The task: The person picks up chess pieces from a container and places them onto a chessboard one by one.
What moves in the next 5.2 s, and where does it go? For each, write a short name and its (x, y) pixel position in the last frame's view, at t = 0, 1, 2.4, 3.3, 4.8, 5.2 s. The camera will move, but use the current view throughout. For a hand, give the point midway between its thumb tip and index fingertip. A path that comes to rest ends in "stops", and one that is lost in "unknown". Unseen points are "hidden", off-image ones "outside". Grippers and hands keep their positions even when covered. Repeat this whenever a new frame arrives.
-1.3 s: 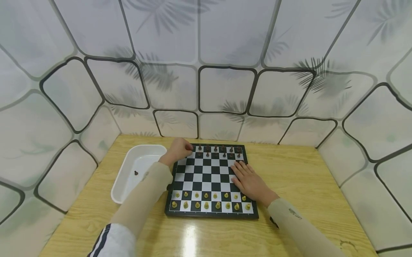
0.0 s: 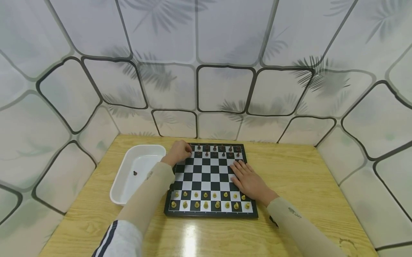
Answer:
dark brown chess pawn: (135, 173) hidden hidden hidden hidden (179, 149)
left hand: (192, 153) (167, 143) (137, 171) (142, 172) (173, 148) (180, 149)

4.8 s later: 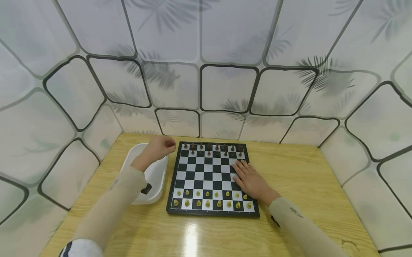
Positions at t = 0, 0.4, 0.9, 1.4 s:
left hand: (175, 146) (183, 148) (186, 150) (186, 151)

